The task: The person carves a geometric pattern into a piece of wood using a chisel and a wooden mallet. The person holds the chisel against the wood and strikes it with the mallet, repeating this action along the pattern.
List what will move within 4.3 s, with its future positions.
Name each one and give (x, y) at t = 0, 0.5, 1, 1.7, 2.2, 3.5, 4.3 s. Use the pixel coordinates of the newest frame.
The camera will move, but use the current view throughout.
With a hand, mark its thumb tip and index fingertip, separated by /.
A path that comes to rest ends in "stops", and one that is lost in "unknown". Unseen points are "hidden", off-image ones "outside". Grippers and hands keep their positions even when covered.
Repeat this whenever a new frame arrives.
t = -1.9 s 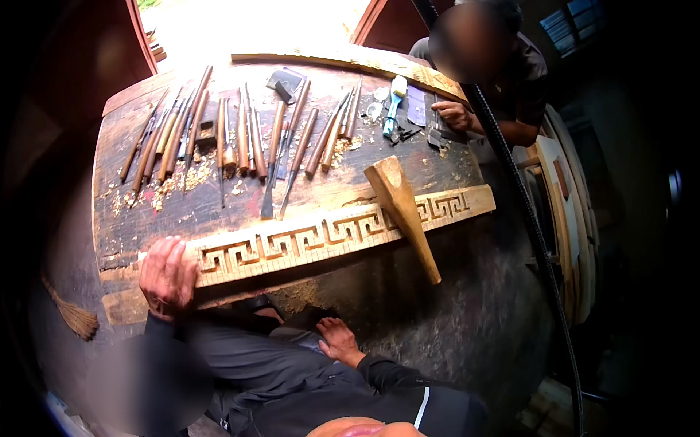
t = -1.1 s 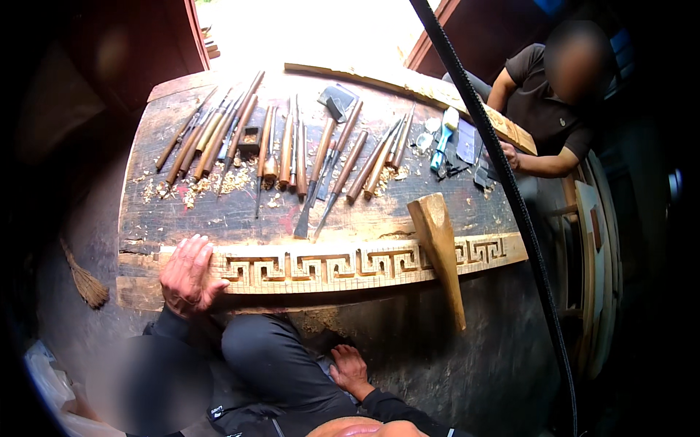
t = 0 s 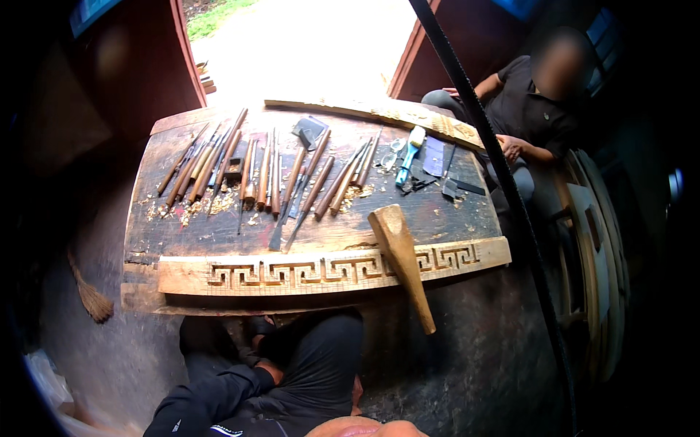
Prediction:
left hand: (277, 375)/(273, 375) (279, 375)/(275, 375) (287, 371)/(284, 368) (295, 341)/(298, 334) (266, 338)/(271, 330) (220, 388)/(217, 392) (236, 340)/(235, 335)
right hand: (336, 369)/(334, 357) (347, 385)/(345, 373) (355, 393)/(353, 382) (357, 395)/(357, 386) (358, 398)/(359, 390) (357, 410)/(357, 405) (383, 382)/(385, 375)

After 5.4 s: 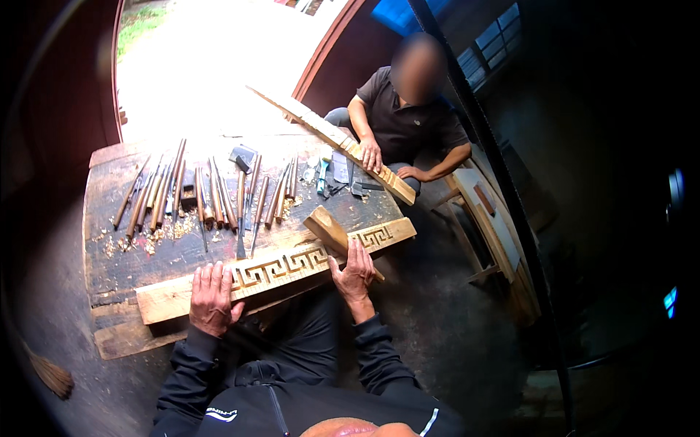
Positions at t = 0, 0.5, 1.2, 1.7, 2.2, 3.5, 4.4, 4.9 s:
wooden plank with carved geometric pattern: (290, 265) (290, 265) (290, 265) (290, 265) (290, 265) (308, 261) (308, 276) (299, 259)
wooden mallet: (338, 238) (338, 238) (338, 236) (339, 227) (336, 215) (320, 216) stops
left hand: (236, 305)/(226, 268) (236, 303)/(225, 266) (234, 299)/(224, 264) (233, 300)/(224, 264) (235, 305)/(226, 267) (198, 324)/(173, 282) (202, 363)/(195, 306) (146, 341)/(156, 322)
right hand: (330, 258)/(351, 237) (332, 251)/(350, 235) (332, 248)/(348, 232) (340, 231)/(341, 219) (327, 213)/(335, 205) (325, 265)/(317, 283) (316, 277)/(306, 275) (316, 272)/(307, 253)

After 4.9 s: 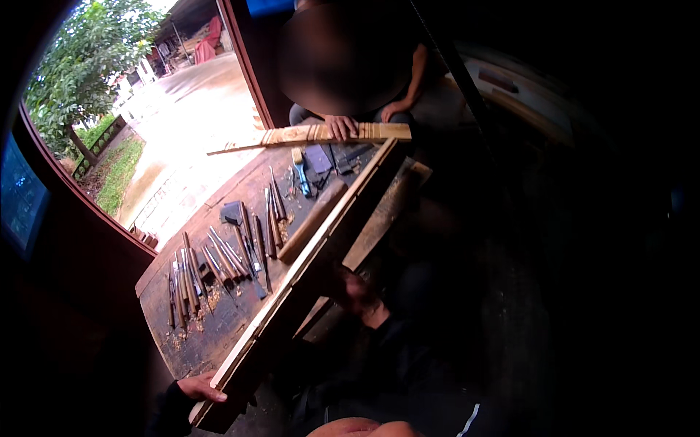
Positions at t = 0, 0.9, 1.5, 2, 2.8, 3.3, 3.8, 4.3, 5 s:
wooden plank with carved geometric pattern: (306, 273) (323, 279) (318, 291) (332, 293) (300, 298) (311, 309) (309, 318) (314, 307) (314, 307)
left hand: (222, 396)/(234, 378) (252, 385)/(243, 348) (238, 373)/(242, 354) (249, 401)/(254, 369) (251, 364)/(219, 339) (251, 375)/(227, 347) (248, 376)/(224, 343) (281, 350)/(262, 329) (240, 322)/(233, 318)
right hand: (339, 273)/(319, 261) (360, 248)/(359, 251) (357, 249)/(353, 256) (355, 260)/(360, 270) (311, 253)/(310, 238) (311, 259)/(317, 250) (324, 226)/(306, 218) (320, 226)/(309, 223) (313, 231)/(305, 228)

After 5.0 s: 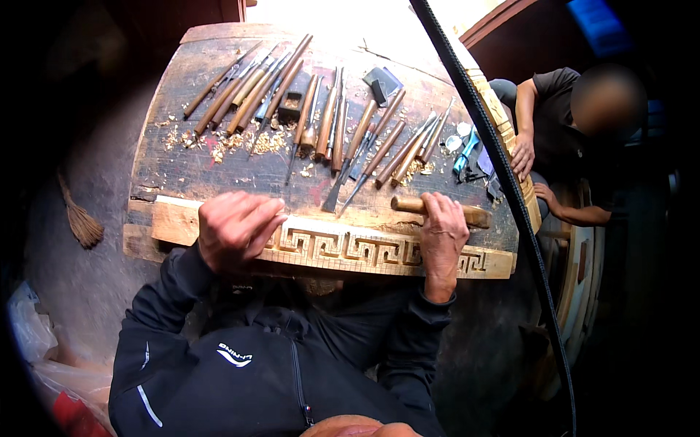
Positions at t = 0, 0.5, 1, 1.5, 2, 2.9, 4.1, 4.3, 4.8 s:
wooden mallet: (445, 211) (436, 207) (436, 208) (430, 210) (432, 210) (450, 208) (472, 267) (472, 268) (468, 259)
narrow chisel with long wooden handle: (301, 126) (301, 126) (301, 126) (298, 125) (270, 64) (193, 191) (201, 228) (226, 269) (192, 213)
left hand: (276, 214)/(275, 205) (305, 148)/(299, 140) (296, 161)/(287, 155) (294, 147)/(279, 141) (281, 99)/(278, 93) (247, 217)/(239, 198) (258, 238)/(251, 226) (263, 246)/(259, 233) (255, 232)/(248, 218)
right hand: (429, 206)/(427, 196) (410, 216)/(408, 198) (407, 219)/(406, 200) (407, 218)/(406, 204) (411, 215)/(409, 204) (434, 210)/(437, 195) (480, 282)/(484, 275) (478, 283)/(482, 275) (468, 295)/(474, 287)

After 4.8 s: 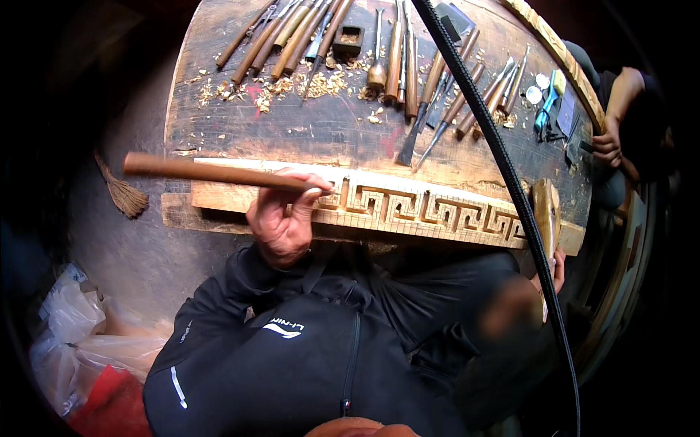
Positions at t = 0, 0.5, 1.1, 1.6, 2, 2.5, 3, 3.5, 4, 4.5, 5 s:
wooden mallet: (545, 232) (545, 232) (537, 239) (537, 237) (542, 234) (567, 282) (552, 292) (475, 267) (502, 290) (530, 290) (520, 283)
narrow chisel with long wooden handle: (235, 177) (269, 178) (283, 170) (292, 171) (323, 213) (382, 200) (388, 204) (383, 195) (396, 210) (278, 140) (291, 151)
left hand: (317, 191)/(308, 176) (343, 197)/(338, 182) (344, 196)/(342, 183) (345, 195)/(347, 182) (347, 206)/(356, 194) (364, 200)/(371, 189) (368, 201)/(378, 188) (365, 198)/(375, 187) (362, 199)/(378, 190) (332, 179)/(326, 163) (343, 191)/(338, 176)
right hand: (542, 273)/(547, 264) (547, 266)/(556, 257) (522, 247)/(545, 239) (526, 251)/(546, 238) (543, 265)/(544, 239) (515, 287)/(566, 237) (494, 338)/(572, 231) (439, 320)/(516, 245) (457, 335)/(526, 271) (515, 315)/(537, 237) (529, 300)/(523, 236)

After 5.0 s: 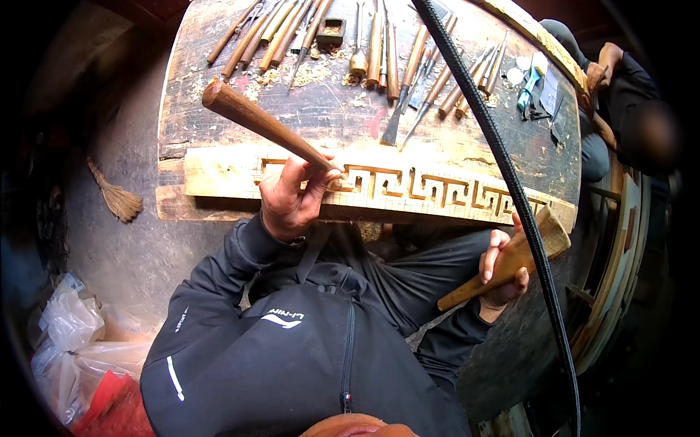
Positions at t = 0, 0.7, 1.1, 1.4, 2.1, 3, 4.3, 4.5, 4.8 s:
wooden mallet: (514, 257) (512, 258) (499, 246) (539, 236) (526, 211) (490, 191) (480, 165) (479, 170) (468, 169)
narrow chisel with long wooden handle: (279, 133) (291, 135) (371, 159) (392, 178) (345, 134) (292, 105) (271, 134) (283, 134) (297, 132)
left hand: (331, 171)/(324, 157) (332, 172)/(332, 158) (348, 177)/(352, 162) (353, 181)/(365, 167) (343, 166)/(344, 151) (325, 158)/(331, 137) (322, 161)/(317, 150) (331, 167)/(322, 154) (335, 170)/(329, 157)
right hand: (525, 273)/(514, 211) (521, 271)/(510, 210) (497, 245)/(500, 199) (495, 243)/(524, 223) (521, 211)/(576, 165) (470, 206)/(532, 154) (487, 174)/(492, 102) (487, 178)/(504, 113) (480, 175)/(496, 103)

